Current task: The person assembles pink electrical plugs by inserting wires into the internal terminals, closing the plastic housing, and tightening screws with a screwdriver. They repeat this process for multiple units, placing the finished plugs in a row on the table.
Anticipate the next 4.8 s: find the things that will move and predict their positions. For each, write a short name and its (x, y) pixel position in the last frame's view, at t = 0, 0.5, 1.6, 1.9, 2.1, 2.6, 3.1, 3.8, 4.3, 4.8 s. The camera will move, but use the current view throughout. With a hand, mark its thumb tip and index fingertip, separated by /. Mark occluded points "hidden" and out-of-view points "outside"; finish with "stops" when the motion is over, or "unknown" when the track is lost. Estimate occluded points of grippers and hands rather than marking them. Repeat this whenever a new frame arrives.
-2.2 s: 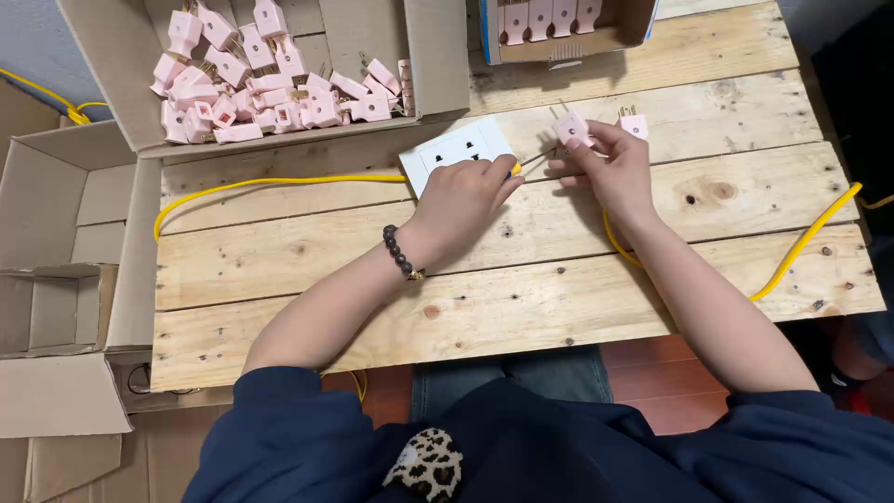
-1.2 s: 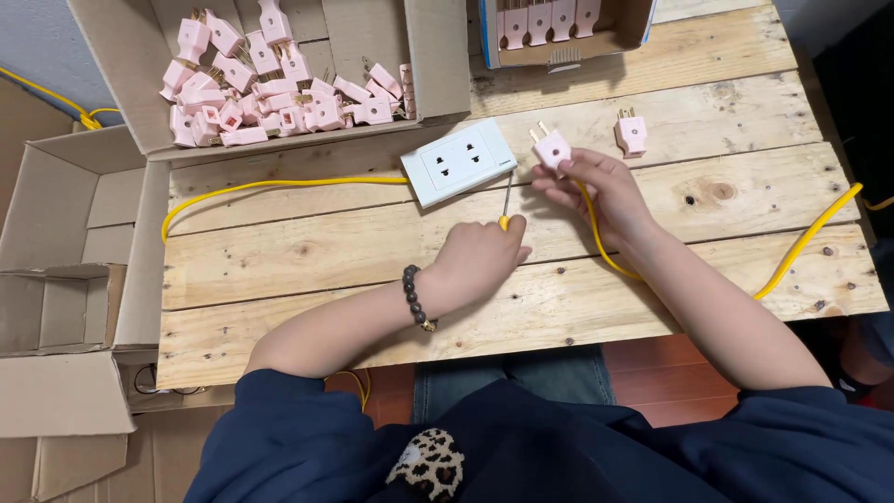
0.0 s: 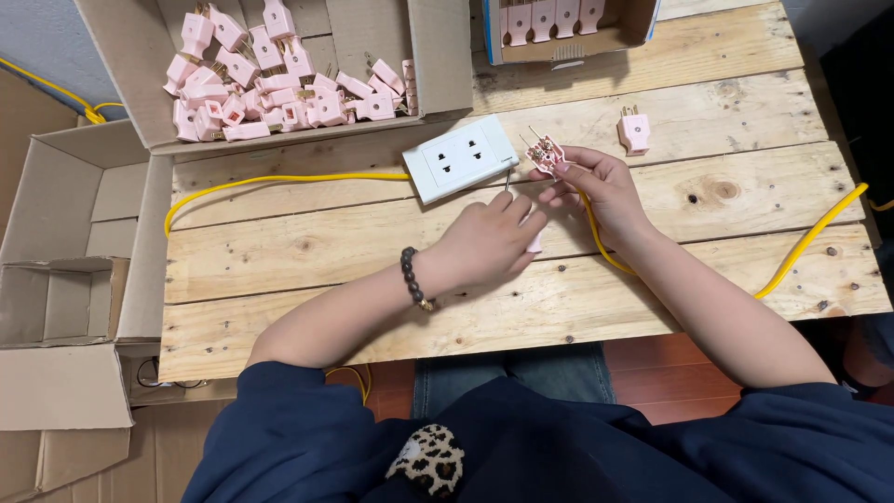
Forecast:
pink plug body: (546, 155) (532, 171) (540, 195) stops
yellow cable with stripped wire ends: (761, 295) (761, 293) (765, 296) (764, 298) (762, 299) (758, 297) (755, 296) (748, 285) (742, 284) (740, 282)
brass plug prong: (539, 140) (525, 162) (537, 184) (539, 188) (536, 190) (532, 173) (529, 165) (527, 153) (527, 143) (516, 142)
brass plug prong: (529, 145) (521, 172) (534, 191) (536, 194) (533, 195) (532, 177) (528, 171) (523, 160) stops
left hand: (527, 249)/(535, 210) (516, 157)/(521, 142) (526, 175)/(536, 172) (529, 185)/(538, 185) (526, 185)/(534, 184) (520, 168)/(528, 165) (515, 164)/(523, 165) (511, 152)/(518, 145) (513, 149)/(520, 141) (506, 145)/(510, 137)
right hand: (555, 166)/(544, 155) (544, 179)/(531, 161) (559, 190)/(552, 198) (558, 183)/(556, 182) (546, 186)/(543, 185) (548, 173)/(545, 176) (549, 172)/(546, 174) (556, 170)/(555, 167) (549, 176)/(545, 176) (550, 173)/(545, 168)

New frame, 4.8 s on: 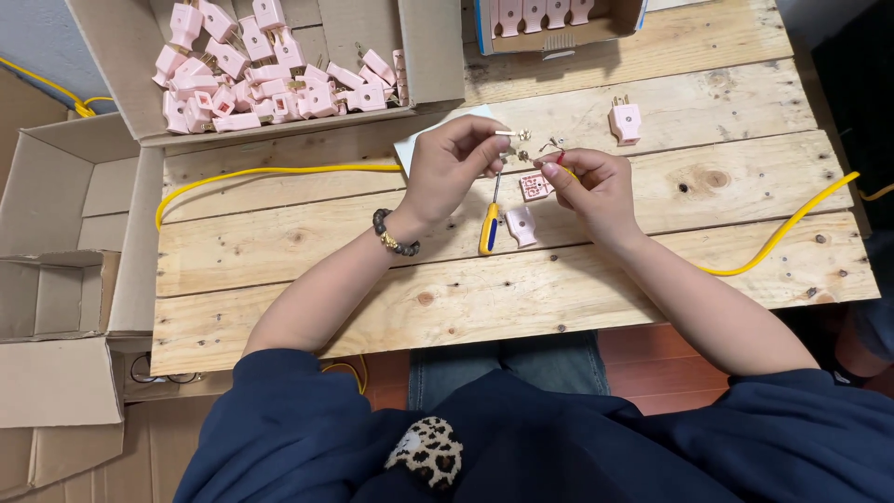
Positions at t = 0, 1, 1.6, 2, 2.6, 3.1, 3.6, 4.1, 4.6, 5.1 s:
pink plug body: (535, 186) (535, 186) (535, 186) (535, 186) (535, 186) (535, 186) (534, 186) (542, 192) (557, 176) (539, 199)
yellow cable with stripped wire ends: (735, 271) (736, 280) (749, 270) (766, 261) (767, 265) (746, 276) stops
brass plug prong: (513, 134) (521, 148) (502, 124) (509, 137) (513, 144) (516, 152) (509, 183) (515, 196) (531, 173) (533, 189)
brass plug prong: (518, 154) (523, 155) (507, 132) (513, 145) (515, 153) (515, 160) (509, 193) (518, 203) (510, 204) (510, 204)
left hand: (503, 137)/(507, 129) (511, 158)/(511, 156) (493, 131)/(493, 123) (501, 144)/(499, 142) (505, 150)/(505, 149) (506, 156)/(507, 155) (497, 176)/(504, 176) (506, 191)/(506, 194) (519, 172)/(523, 170) (523, 183)/(529, 181)
right hand: (547, 166)/(541, 160) (533, 184)/(531, 165) (574, 136)/(566, 130) (630, 96)/(632, 70) (672, 103)/(686, 92) (635, 99)/(650, 76) (535, 201)/(531, 175) (534, 211)/(540, 177) (544, 195)/(544, 170) (534, 222)/(519, 183)

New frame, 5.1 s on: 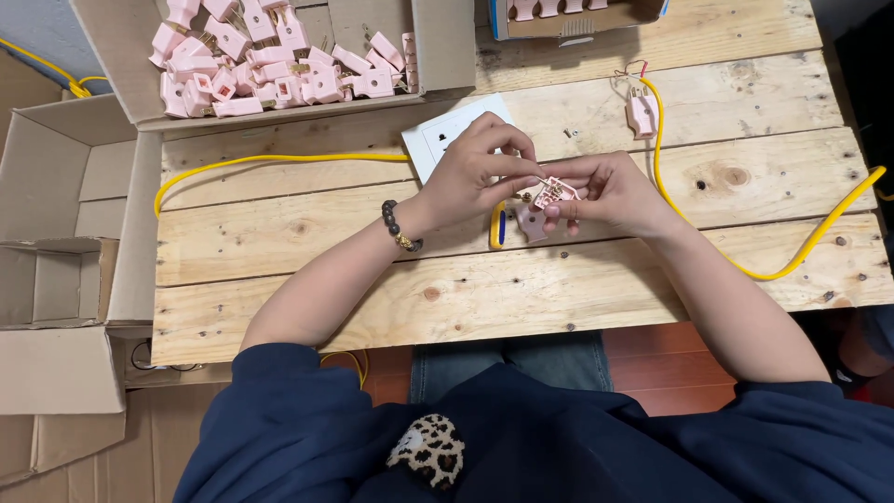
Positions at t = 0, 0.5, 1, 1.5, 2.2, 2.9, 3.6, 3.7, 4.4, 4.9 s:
pink plug body: (556, 194) (574, 166) (571, 162) (562, 169) (561, 176) (580, 148) (561, 164) (556, 165) (552, 167) (543, 174)
pink plug cover: (532, 222) (532, 222) (532, 222) (532, 222) (532, 222) (538, 221) (555, 169) (552, 166) (552, 169) (543, 177)
brass plug prong: (548, 183) (566, 144) (561, 139) (552, 153) (552, 167) (576, 128) (565, 138) (564, 139) (560, 146) (550, 162)
brass plug prong: (522, 197) (522, 197) (524, 197) (541, 167) (545, 174) (565, 136) (550, 132) (547, 131) (544, 146) (535, 165)
left hand: (537, 176)/(543, 174) (529, 163)/(533, 150) (517, 195)/(508, 192) (532, 163)/(535, 158) (538, 178)/(536, 184) (537, 249)/(534, 216) (556, 191)/(555, 161) (557, 191)/(557, 159) (558, 183)/(545, 140) (559, 183)/(565, 146)
right hand: (546, 217)/(531, 175) (573, 159)/(561, 147) (571, 151)/(560, 137) (552, 195)/(548, 144) (552, 194)/(540, 164) (574, 148)/(573, 126) (578, 155)/(563, 127) (573, 160)/(559, 131) (547, 186)/(546, 142) (543, 197)/(540, 159)

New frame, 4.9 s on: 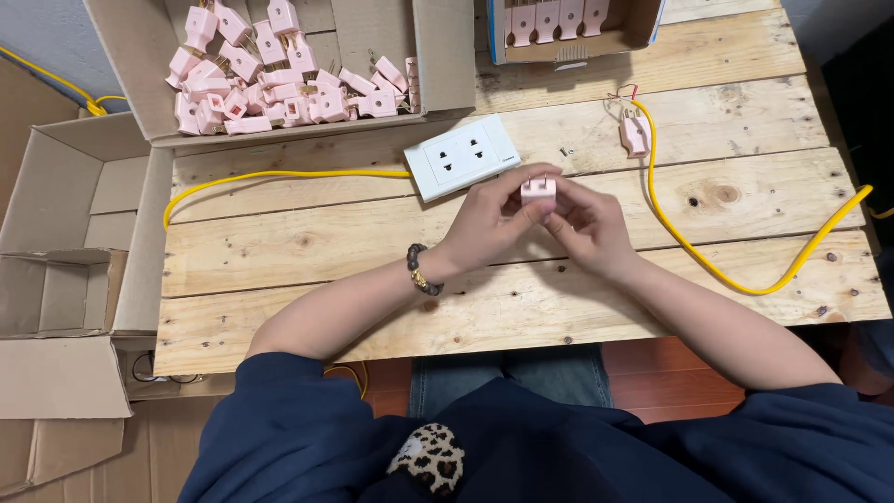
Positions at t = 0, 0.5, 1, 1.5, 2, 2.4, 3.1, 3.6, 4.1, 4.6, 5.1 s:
pink plug body: (538, 191) (636, 110) (622, 119) (603, 132) (553, 168) (547, 175) (542, 178) (544, 178) (543, 178) (606, 126) (627, 112)
pink plug cover: (538, 194) (636, 110) (623, 119) (604, 132) (553, 168) (547, 175) (543, 177) (545, 178) (544, 178) (608, 126) (629, 112)
brass plug prong: (545, 180) (660, 81) (642, 88) (623, 103) (561, 142) (553, 152) (547, 155) (551, 154) (550, 153) (596, 121) (647, 84)
brass plug prong: (531, 183) (646, 77) (627, 86) (610, 100) (549, 142) (539, 152) (534, 154) (539, 153) (537, 153) (583, 119) (635, 82)
small metal screw: (563, 151) (563, 151) (556, 162) (549, 172) (543, 182) (545, 179) (543, 183) (545, 183) hidden hidden hidden
small metal nut: (571, 151) (571, 151) (571, 151) (571, 151) (571, 151) (571, 151) (571, 151) (571, 151) (571, 151) (571, 151) (553, 164)
left hand: (553, 201)/(559, 166) (558, 171)/(563, 170) (563, 156)/(559, 155) (566, 186)/(564, 181) (536, 184)/(544, 174) (539, 183)/(545, 177) (538, 190)/(533, 187) (545, 184)/(526, 149) (544, 180)/(536, 164) (549, 163)/(547, 143) (565, 163)/(570, 164)
right hand: (539, 214)/(536, 177) (630, 115)/(621, 102) (618, 124)/(618, 108) (602, 138)/(601, 119) (549, 186)/(550, 161) (541, 196)/(543, 163) (537, 198)/(540, 165) (540, 199)/(542, 162) (538, 201)/(539, 166) (590, 142)/(594, 122) (617, 124)/(621, 107)

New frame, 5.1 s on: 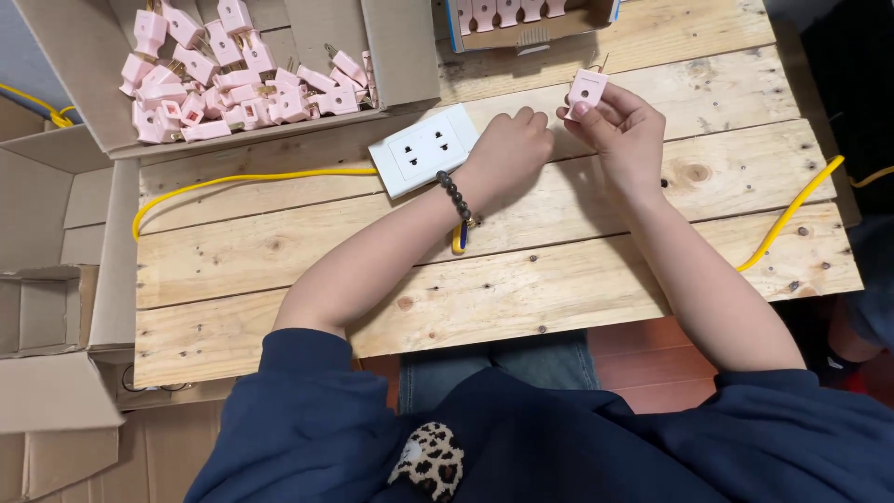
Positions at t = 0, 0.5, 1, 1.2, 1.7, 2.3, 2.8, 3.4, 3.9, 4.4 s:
pink plug body: (585, 92) (533, 148) (513, 173) (513, 172) (513, 169) (525, 152) (527, 150) (521, 156) (519, 160) (513, 163)
pink plug cover: (585, 92) (533, 148) (513, 173) (513, 172) (513, 169) (525, 152) (527, 150) (521, 156) (519, 160) (513, 163)
yellow and blue screwdriver: (460, 235) (460, 235) (460, 235) (460, 235) (460, 235) (463, 203) (429, 218) (445, 186) (462, 188) (458, 185)
brass plug prong: (603, 61) (539, 114) (517, 141) (518, 140) (522, 138) (535, 121) (538, 121) (530, 126) (527, 130) (520, 135)
brass plug prong: (591, 60) (525, 114) (504, 143) (504, 142) (509, 139) (523, 120) (525, 119) (518, 125) (514, 129) (508, 134)
small metal screw: hidden (534, 148) (516, 175) (516, 173) (513, 171) (525, 152) (527, 150) (521, 156) (517, 160) (513, 165)
small metal nut: (515, 151) (495, 164) hidden hidden hidden hidden hidden hidden hidden hidden
left hand: (532, 147)/(538, 148) (494, 168)/(497, 166) (490, 172)/(499, 171) (490, 170)/(505, 169) (496, 171)/(503, 164) (462, 245)/(465, 221) (447, 224)/(444, 222) (456, 188)/(454, 179) (473, 190)/(469, 185) (477, 200)/(467, 206)
right hand: (576, 105)/(580, 87) (531, 158)/(530, 136) (517, 188)/(514, 163) (516, 188)/(513, 161) (509, 187)/(506, 164) (517, 162)/(519, 155) (518, 159)/(520, 155) (514, 166)/(516, 156) (511, 169)/(514, 158) (505, 177)/(509, 166)

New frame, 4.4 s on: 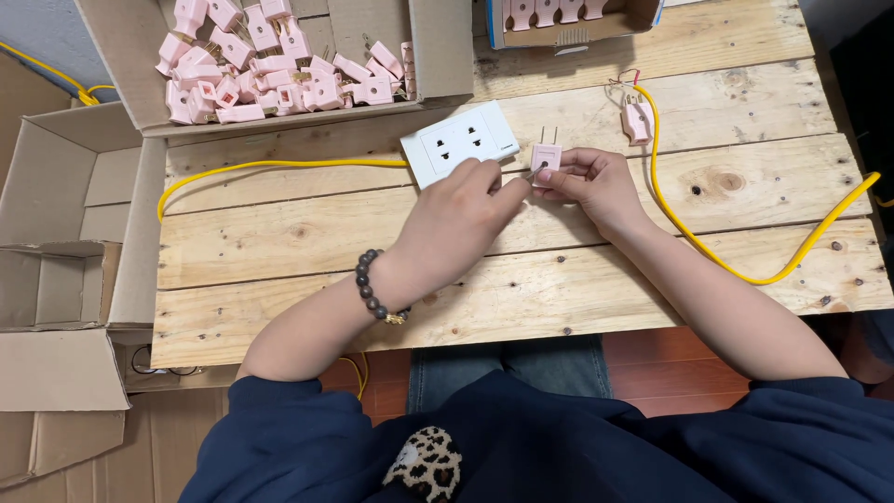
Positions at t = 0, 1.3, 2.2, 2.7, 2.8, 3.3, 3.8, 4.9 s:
yellow and blue screwdriver: (506, 177) (506, 174) (516, 191) (507, 183) (496, 183) (507, 183) (510, 183) (513, 199)
left hand: (517, 196)/(506, 201) (518, 181)/(496, 173) (524, 188)/(543, 172) (510, 190)/(545, 181) (519, 181)/(533, 131) (519, 191)/(565, 165) (510, 185)/(555, 152) (519, 194)/(568, 170)

